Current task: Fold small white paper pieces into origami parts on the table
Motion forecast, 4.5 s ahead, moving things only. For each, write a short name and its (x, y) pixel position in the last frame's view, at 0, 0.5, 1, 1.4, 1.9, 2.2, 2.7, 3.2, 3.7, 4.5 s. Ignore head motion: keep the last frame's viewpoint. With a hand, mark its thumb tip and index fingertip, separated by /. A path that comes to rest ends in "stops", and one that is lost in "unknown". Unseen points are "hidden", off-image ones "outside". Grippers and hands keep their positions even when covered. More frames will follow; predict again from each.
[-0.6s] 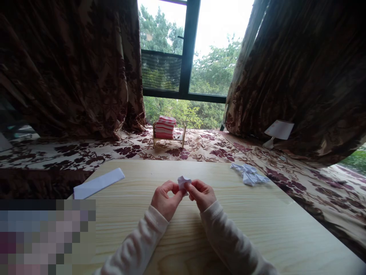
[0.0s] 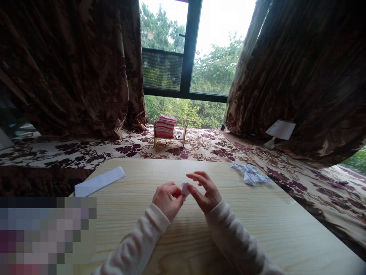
small folded white origami piece: (185, 189) (187, 193) (186, 187) (184, 187) (186, 187) (183, 182) (184, 179) (187, 185) (188, 185) (183, 190)
left hand: (187, 193)/(184, 201) (183, 187)/(182, 191) (176, 177)/(177, 179) (183, 184)/(183, 186) (185, 185)/(186, 187) (183, 183)/(182, 181) (185, 184)/(184, 180) (186, 186)/(186, 184) (185, 184)/(185, 184) (180, 181)/(184, 178)
right hand: (190, 186)/(187, 179) (190, 183)/(189, 184) (190, 183)/(189, 186) (187, 186)/(186, 186) (189, 184)/(187, 185) (190, 185)/(187, 187) (188, 186)/(185, 186) (191, 183)/(189, 182) (190, 188)/(188, 187) (188, 188)/(187, 190)

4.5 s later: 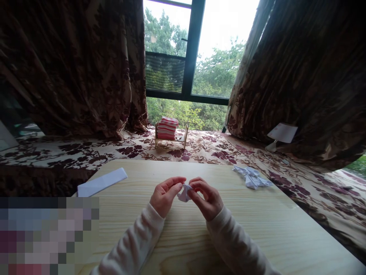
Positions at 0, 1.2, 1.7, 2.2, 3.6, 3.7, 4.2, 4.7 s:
small folded white origami piece: (185, 192) (188, 190) (188, 195) (191, 191) (182, 184) (183, 186) (213, 189) (263, 180)
left hand: (182, 184)/(185, 180) (188, 188)/(186, 187) (188, 189)/(187, 192) (191, 192)/(190, 192) (182, 185)/(182, 194) (181, 185)/(181, 195) (180, 181)/(181, 190) (188, 187)/(186, 194)
right hand: (190, 191)/(188, 193) (192, 186)/(189, 189) (190, 188)/(188, 193) (194, 183)/(190, 187) (190, 189)/(189, 186) (191, 189)/(190, 186) (226, 191)/(222, 190) (272, 182)/(269, 183)

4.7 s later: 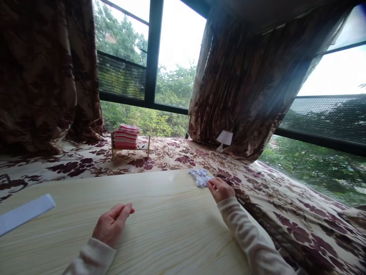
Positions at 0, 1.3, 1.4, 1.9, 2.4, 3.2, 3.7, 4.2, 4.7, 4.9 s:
small folded white origami piece: (204, 182) (190, 179) (191, 181) (193, 180) (138, 193) (130, 198) (131, 196) (130, 195) (138, 194) (174, 181)
left hand: (132, 204)/(133, 212) (134, 207)/(135, 216) (134, 207)/(135, 216) (134, 207)/(135, 215) (127, 206)/(133, 207) (128, 205)/(131, 206) (128, 204)/(130, 208) (127, 204)/(130, 205) (131, 205)/(134, 204) (129, 204)/(132, 201)
right hand: (209, 182)/(208, 183) (192, 185)/(187, 181) (194, 183)/(190, 178) (194, 184)/(193, 185) (143, 199)/(141, 202) (136, 205)/(134, 206) (137, 200)/(136, 204) (142, 200)/(139, 198) (146, 200)/(143, 200) (178, 186)/(177, 187)

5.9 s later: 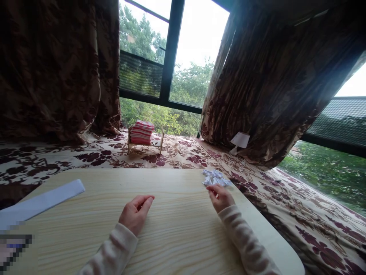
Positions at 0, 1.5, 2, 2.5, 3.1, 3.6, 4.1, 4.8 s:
stack of white paper slips: (43, 202) hidden hidden hidden (127, 204) (128, 221) (125, 221) (125, 223)
right hand: (210, 190)/(207, 189) (159, 207)/(156, 209) (159, 207)/(155, 209) (159, 207)/(156, 208) (148, 189)/(148, 198) (143, 201)/(142, 207) (146, 199)/(144, 188) (140, 204)/(138, 191)

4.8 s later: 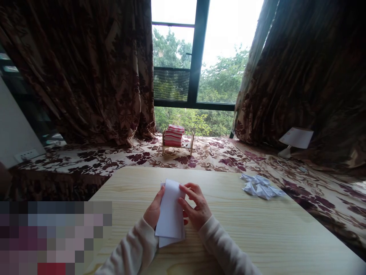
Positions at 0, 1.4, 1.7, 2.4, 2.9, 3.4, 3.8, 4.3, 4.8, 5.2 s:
stack of white paper slips: (172, 212) (164, 202) (165, 201) (166, 202) (165, 198) (139, 169) (125, 183) (119, 184) stops
single white paper slip: hidden hidden hidden hidden (172, 208) (184, 191) (184, 190) (182, 192) (186, 204) (188, 208)
left hand: (166, 188)/(185, 195) (155, 183)/(172, 186) (156, 183)/(173, 186) (163, 185)/(169, 188) (172, 190)/(170, 190) (148, 160)/(148, 161) (131, 162)/(130, 160) (180, 188)/(181, 191) (184, 196)/(185, 198) (184, 198)/(185, 203)

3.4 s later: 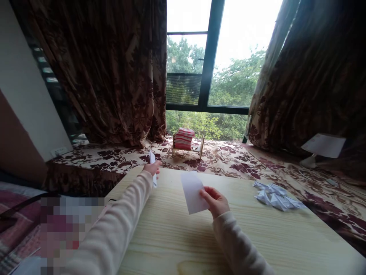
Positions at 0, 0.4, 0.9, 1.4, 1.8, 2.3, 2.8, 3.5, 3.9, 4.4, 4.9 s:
stack of white paper slips: (153, 168) (140, 180) (135, 181) stops
single white paper slip: (194, 192) (195, 191) (193, 192) (196, 204) (198, 209) (196, 208) (191, 203) (192, 195) (195, 198) stops
left hand: (161, 161)/(160, 162) (146, 161)/(145, 160) (191, 189)/(191, 192) (194, 197)/(195, 199) (194, 199)/(195, 204) (190, 197)/(195, 200) (189, 195)/(191, 197) (191, 194)/(190, 193) (192, 193)/(195, 193) stops
right hand: (201, 190)/(202, 189) (200, 191)/(200, 190) (199, 192)/(198, 192) (199, 198)/(195, 193) (202, 202)/(197, 199) (202, 204)/(194, 202) (201, 195)/(196, 194) (198, 197)/(198, 198) (199, 197)/(199, 200) (202, 194)/(199, 196) (203, 192)/(202, 197)

